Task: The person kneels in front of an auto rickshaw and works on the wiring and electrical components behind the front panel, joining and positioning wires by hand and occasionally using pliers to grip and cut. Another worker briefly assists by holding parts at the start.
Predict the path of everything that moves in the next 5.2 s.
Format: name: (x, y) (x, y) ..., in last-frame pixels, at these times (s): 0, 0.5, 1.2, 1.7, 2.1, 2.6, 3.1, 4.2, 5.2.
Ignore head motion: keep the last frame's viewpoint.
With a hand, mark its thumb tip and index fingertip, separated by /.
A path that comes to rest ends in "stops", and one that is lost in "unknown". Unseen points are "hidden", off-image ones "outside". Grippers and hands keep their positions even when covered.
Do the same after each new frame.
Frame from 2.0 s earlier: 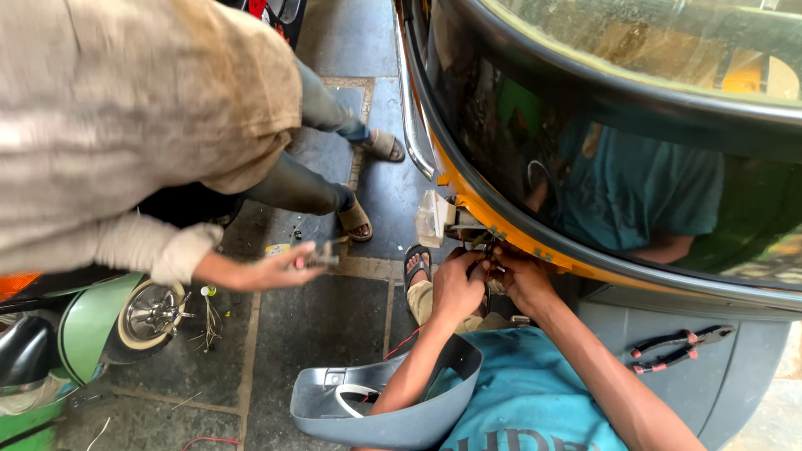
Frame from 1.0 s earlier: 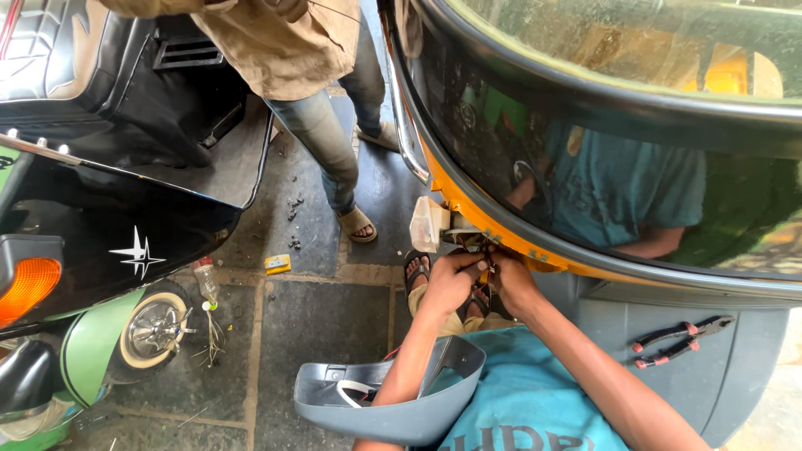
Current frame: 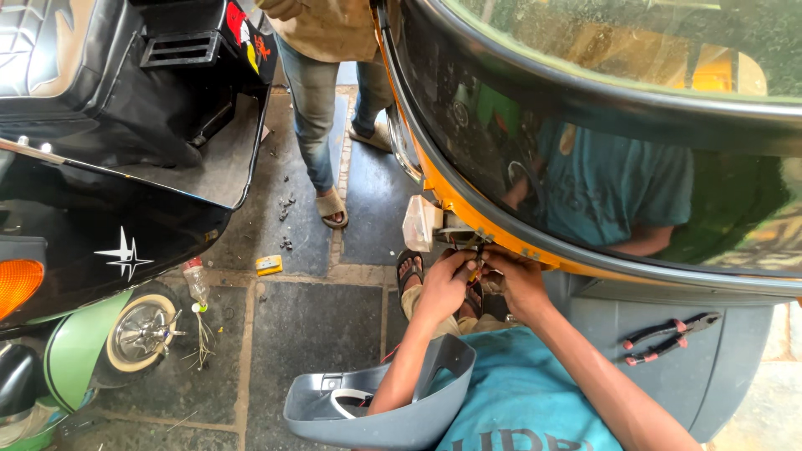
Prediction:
grey plastic headlight cover: (381, 405) (382, 411) (383, 419) (376, 415) (378, 412) (375, 414) (385, 431) (388, 433) (390, 419)
bundle of electrical wires: (480, 262) (477, 262) (481, 266) (487, 262) (489, 259) (483, 260) (494, 270) (493, 269) (485, 260)
left hand: (471, 264)/(474, 254) (474, 266)/(473, 258) (487, 279)/(478, 270) (486, 280)/(482, 271) (487, 270)/(488, 264) (476, 266)/(475, 260) (493, 279)/(488, 277) (495, 286)/(491, 280) (485, 281)/(483, 275)
right hand: (488, 254)/(484, 247) (488, 251)/(486, 243) (485, 256)/(482, 252) (496, 256)/(495, 254) (504, 261)/(497, 263) (511, 291)/(508, 299) (503, 264)/(498, 262) (500, 272)/(494, 268) (495, 264)/(492, 258)

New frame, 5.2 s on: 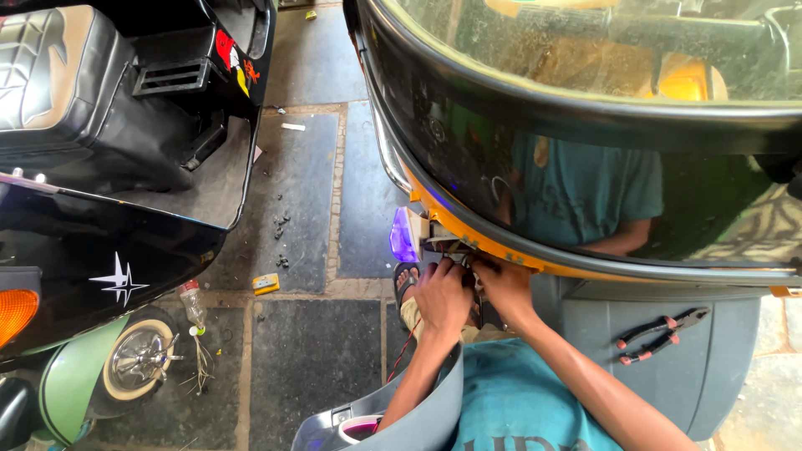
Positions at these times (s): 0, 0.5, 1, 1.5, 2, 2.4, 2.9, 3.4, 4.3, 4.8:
grey plastic headlight cover: (382, 418) (379, 420) (376, 419) (380, 419) (375, 439) (374, 449) (371, 439) (381, 435) outside outside
bundle of electrical wires: (467, 261) (470, 262) (473, 263) (479, 269) (474, 279) (472, 285) (476, 283) (486, 280) (475, 300) (464, 296)
left hand: (467, 280)/(465, 274) (468, 281)/(469, 275) (471, 272)/(469, 268) (473, 277)/(475, 273) (468, 290)/(469, 283) (465, 299)/(467, 290) (462, 305)/(470, 285) (473, 300)/(481, 280) (472, 305)/(474, 292) (460, 299)/(461, 287)
right hand: (477, 264)/(474, 259) (480, 268)/(481, 260) (485, 273)/(484, 267) (488, 283)/(493, 287) (490, 287)/(498, 286) (482, 289)/(484, 285) (485, 298)/(488, 299) (497, 304)/(503, 312) (602, 374)/(589, 369) (498, 324)/(497, 307)

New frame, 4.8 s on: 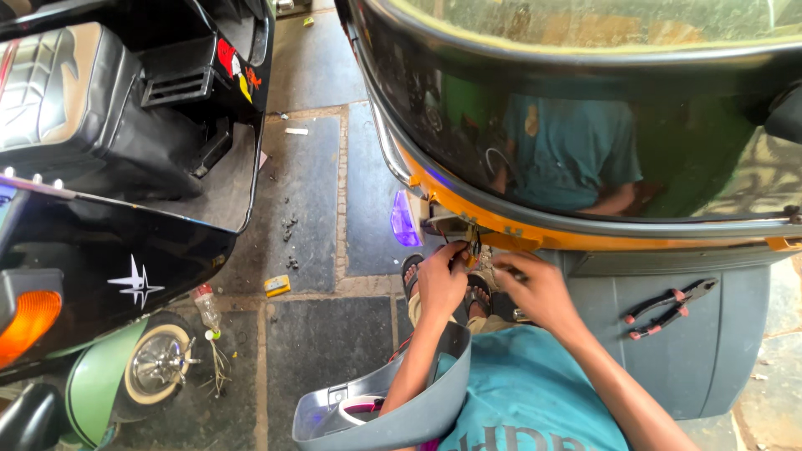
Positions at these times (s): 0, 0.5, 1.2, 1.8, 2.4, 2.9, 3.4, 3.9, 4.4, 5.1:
grey plastic headlight cover: (386, 403) (376, 385) (395, 367) (393, 374) (396, 385) (400, 384) (401, 384) (411, 386) (389, 382) (355, 368)
bundle of electrical wires: (466, 252) (462, 237) (475, 231) (470, 231) (465, 226) (476, 233) (471, 235) (475, 232) (467, 234) (456, 236)
left hand: (462, 254)/(463, 244) (457, 247)/(455, 233) (472, 240)/(468, 224) (474, 233)/(471, 225) (464, 252)/(464, 233) (467, 239)/(468, 229) (469, 235)/(468, 227) (469, 243)/(469, 229) (466, 233)/(466, 229) (449, 245)/(449, 232)
right hand: (500, 274)/(499, 259) (469, 243)/(468, 239) (484, 242)/(480, 238) (484, 233)/(476, 218) (483, 229)/(468, 220) (483, 222)/(477, 215) (481, 237)/(475, 223) (482, 233)/(472, 225) (480, 231)/(472, 222) (464, 239)/(455, 233)

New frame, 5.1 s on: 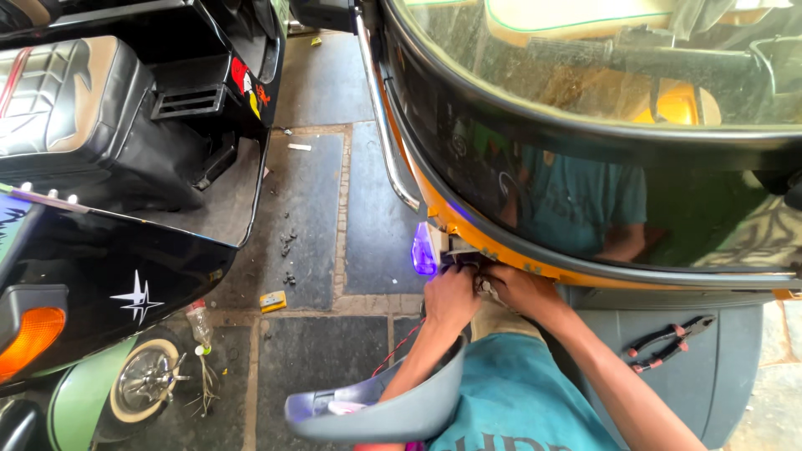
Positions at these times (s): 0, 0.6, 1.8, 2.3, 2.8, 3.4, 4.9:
grey plastic headlight cover: (380, 403) (380, 397) (377, 403) (380, 404) (382, 409) (371, 418) (366, 433)
bundle of electrical wires: (480, 276) (475, 264) (472, 270) (474, 273) (473, 279) (468, 280) (461, 283)
left hand: (473, 284)/(472, 271) (476, 271)/(474, 266) (467, 281)/(467, 273) (469, 285)/(469, 275) (465, 275)/(463, 274) (465, 293)/(458, 288) (487, 324)/(501, 307)
right hand: (488, 280)/(480, 273) (497, 268)/(484, 254) (488, 268)/(473, 264) (485, 272)/(474, 263) (490, 275)/(474, 267) (487, 280)/(479, 268) (495, 333)/(492, 335)

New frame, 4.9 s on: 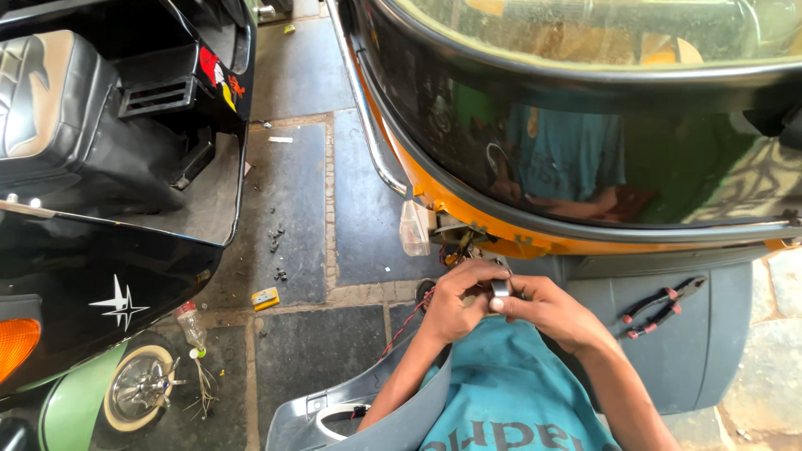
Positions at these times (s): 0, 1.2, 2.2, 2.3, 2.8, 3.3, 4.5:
grey plastic headlight cover: (365, 416) (351, 422) (356, 409) (352, 410) (344, 421) (352, 423) (360, 415)
black electrical tape roll: (499, 289) (482, 299) (488, 291) (483, 272) (466, 284) (476, 289) (462, 284)
left hand: (486, 292)/(499, 272) (478, 291)/(477, 293) (476, 276)/(495, 269) (464, 277)/(483, 260) (454, 280)/(464, 261) (464, 287)/(473, 273) (450, 275)/(460, 262)
right hand: (494, 302)/(491, 304) (500, 315)/(499, 301) (502, 296)/(493, 269) (494, 288)/(494, 254) (485, 291)/(478, 277) (497, 307)/(485, 290) (522, 303)/(514, 293)

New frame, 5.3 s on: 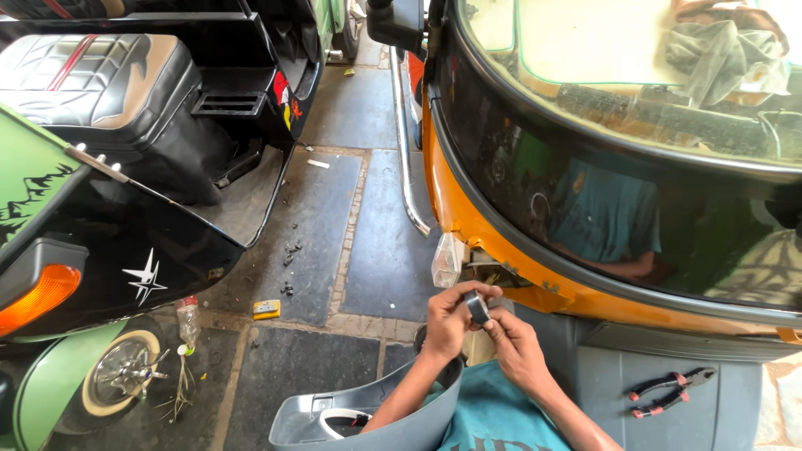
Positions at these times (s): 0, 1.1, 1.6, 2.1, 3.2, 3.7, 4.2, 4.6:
grey plastic headlight cover: (370, 415) (395, 402) (405, 400) (398, 394) (391, 386) (396, 386) (385, 391) (389, 388)
left hand: (469, 302)/(484, 290) (506, 301)/(503, 286) (509, 294)/(494, 279) (501, 291)/(494, 287) (482, 285)/(483, 275) (482, 282)/(480, 276) stops

